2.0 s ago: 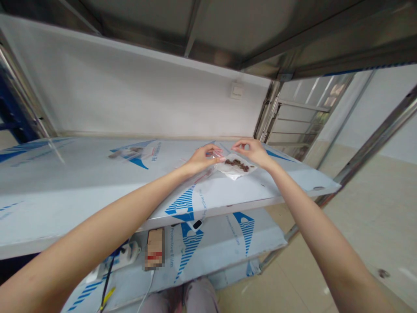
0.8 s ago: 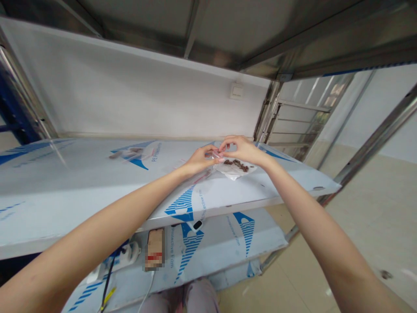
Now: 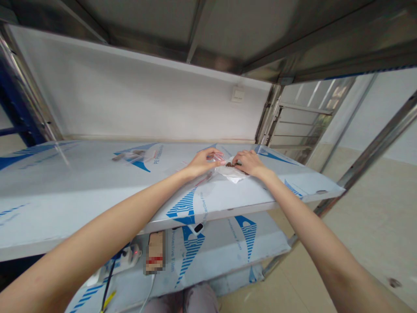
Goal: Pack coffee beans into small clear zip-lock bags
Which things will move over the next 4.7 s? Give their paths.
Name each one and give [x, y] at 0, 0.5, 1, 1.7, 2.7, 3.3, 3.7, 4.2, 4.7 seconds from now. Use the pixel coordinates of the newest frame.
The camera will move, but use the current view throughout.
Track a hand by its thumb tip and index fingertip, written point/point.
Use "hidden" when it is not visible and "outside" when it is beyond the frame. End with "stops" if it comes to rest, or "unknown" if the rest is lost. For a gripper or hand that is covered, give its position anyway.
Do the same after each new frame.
brown coffee bean: [232, 164] [229, 151] [224, 153] hidden hidden hidden hidden hidden hidden
right hand: [236, 166]/[233, 165] [229, 153]/[227, 152] [225, 154]/[223, 154] [234, 153]/[232, 152] [235, 163]/[233, 164] [225, 156]/[223, 156] [237, 163]/[234, 163] [234, 164]/[232, 165] [233, 162]/[231, 162]

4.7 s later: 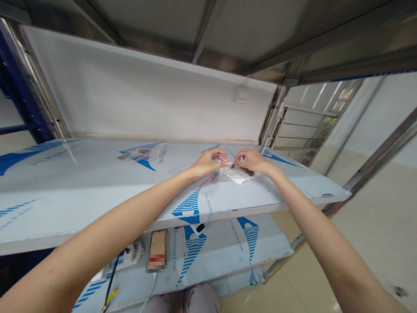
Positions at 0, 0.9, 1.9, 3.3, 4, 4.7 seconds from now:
small clear zip-lock bag: [219, 168] [219, 168] [219, 167] [219, 164] [208, 157] [209, 155]
left hand: [231, 164]/[228, 158] [232, 163]/[229, 157] [231, 163]/[229, 158] [229, 161]/[227, 153] [211, 150]/[206, 141] [205, 140]/[207, 146]
right hand: [237, 163]/[235, 162] [237, 153]/[233, 152] [236, 165]/[234, 165] [236, 157]/[234, 157] [212, 149]/[211, 149] [217, 145]/[218, 146]

